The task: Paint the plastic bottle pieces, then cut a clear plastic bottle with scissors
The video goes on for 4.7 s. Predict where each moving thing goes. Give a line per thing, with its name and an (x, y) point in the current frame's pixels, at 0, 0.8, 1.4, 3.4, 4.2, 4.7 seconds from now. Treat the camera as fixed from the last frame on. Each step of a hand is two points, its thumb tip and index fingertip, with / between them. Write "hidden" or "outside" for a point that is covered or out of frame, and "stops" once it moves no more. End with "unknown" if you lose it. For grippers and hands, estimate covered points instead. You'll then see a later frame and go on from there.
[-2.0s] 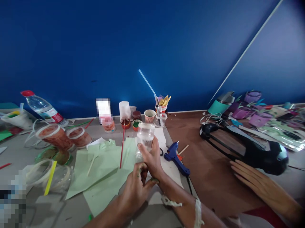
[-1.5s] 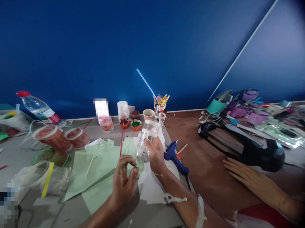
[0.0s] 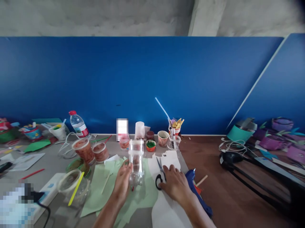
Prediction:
black-handled scissors: (161, 171) (158, 172) (155, 165) (152, 170) (152, 172) (154, 169)
right hand: (164, 182)/(163, 170) (166, 179)/(164, 175) (156, 172)/(155, 165) (154, 175)/(147, 177) (157, 176)/(148, 180) (160, 174)/(152, 178)

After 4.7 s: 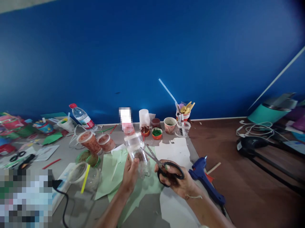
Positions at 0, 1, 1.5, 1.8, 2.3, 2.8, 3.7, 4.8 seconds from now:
clear cut plastic bottle: (137, 154) (139, 156) (139, 157) (139, 156) (147, 160) (140, 156) (153, 159) (154, 159)
black-handled scissors: (159, 164) (158, 168) (156, 167) (155, 168) (155, 162) (159, 158) (168, 164) (168, 164)
left hand: (137, 157)/(137, 152) (138, 157)/(140, 153) (139, 158)/(142, 153) (138, 159)/(141, 153) (146, 164)/(146, 156) (133, 154)/(144, 155) (151, 165)/(152, 154) (153, 165)/(153, 155)
right hand: (166, 168)/(158, 171) (161, 173)/(154, 172) (160, 174)/(154, 173) (159, 174)/(154, 172) (158, 167)/(155, 166) (156, 162)/(155, 156) (166, 156)/(161, 155) (163, 156)/(160, 155)

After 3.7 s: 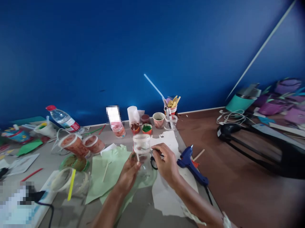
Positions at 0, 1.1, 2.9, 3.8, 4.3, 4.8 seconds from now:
clear cut plastic bottle: (143, 155) (144, 155) hidden (154, 176) stops
left hand: (141, 161)/(142, 150) (143, 161)/(143, 152) (142, 164)/(146, 162) (142, 166)/(148, 160) (143, 166)/(147, 167) (140, 165)/(143, 164)

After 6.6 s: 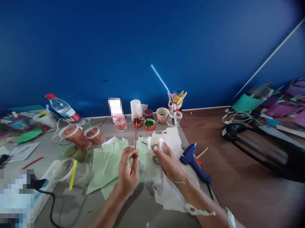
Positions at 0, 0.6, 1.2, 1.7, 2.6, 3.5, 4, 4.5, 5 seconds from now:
clear cut plastic bottle: (154, 170) (154, 163) (152, 161) (156, 159) (154, 160) (152, 161) (153, 158) (152, 160) (152, 161)
left hand: (137, 157)/(139, 154) (142, 157)/(145, 158) (139, 156)/(141, 160) (134, 149)/(138, 147) (143, 156)/(145, 158) (139, 155)/(141, 159) (141, 154)/(144, 149) (141, 156)/(143, 159) (139, 156)/(139, 162)

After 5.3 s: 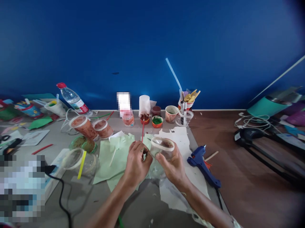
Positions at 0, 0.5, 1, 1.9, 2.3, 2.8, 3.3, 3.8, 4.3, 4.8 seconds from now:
clear cut plastic bottle: (160, 158) (162, 159) (161, 162) (164, 170) (165, 171) (165, 174) (168, 170) (167, 166) (165, 168) (164, 171)
left hand: (145, 151)/(145, 156) (146, 146)/(149, 145) (146, 149)/(149, 150) (153, 154)/(155, 157) (151, 156)/(155, 161) (150, 161)/(154, 165) (144, 159)/(149, 156) (152, 158)/(163, 151) (152, 157)/(158, 157) (148, 156)/(153, 160)
right hand: (158, 154)/(161, 142) (171, 142)/(162, 140) (167, 143)/(160, 143) (163, 143)/(161, 153) (161, 144)/(160, 153) (161, 145)/(157, 152) (168, 139)/(161, 147) (167, 141)/(163, 147) (165, 143)/(163, 151) (162, 145)/(159, 150)

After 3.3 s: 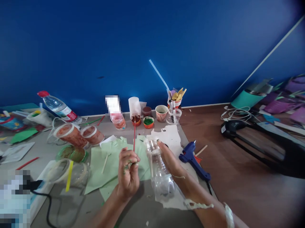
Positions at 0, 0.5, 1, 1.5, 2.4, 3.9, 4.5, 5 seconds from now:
clear cut plastic bottle: (159, 170) (157, 166) (156, 168) (156, 172) (161, 175) (158, 172) (156, 177) (157, 172)
left hand: (133, 162)/(138, 159) (143, 160)/(152, 152) (143, 159)/(148, 159) (139, 159)/(144, 162) (140, 166)/(144, 169) (143, 160)/(145, 164) (142, 166)/(145, 171) (138, 163)/(140, 155)
right hand: (157, 140)/(152, 148) (156, 141)/(154, 148) (155, 143)/(154, 151) (152, 146)/(150, 152) (157, 140)/(149, 149) (152, 144)/(155, 138) (151, 145)/(150, 155) (155, 142)/(153, 152)

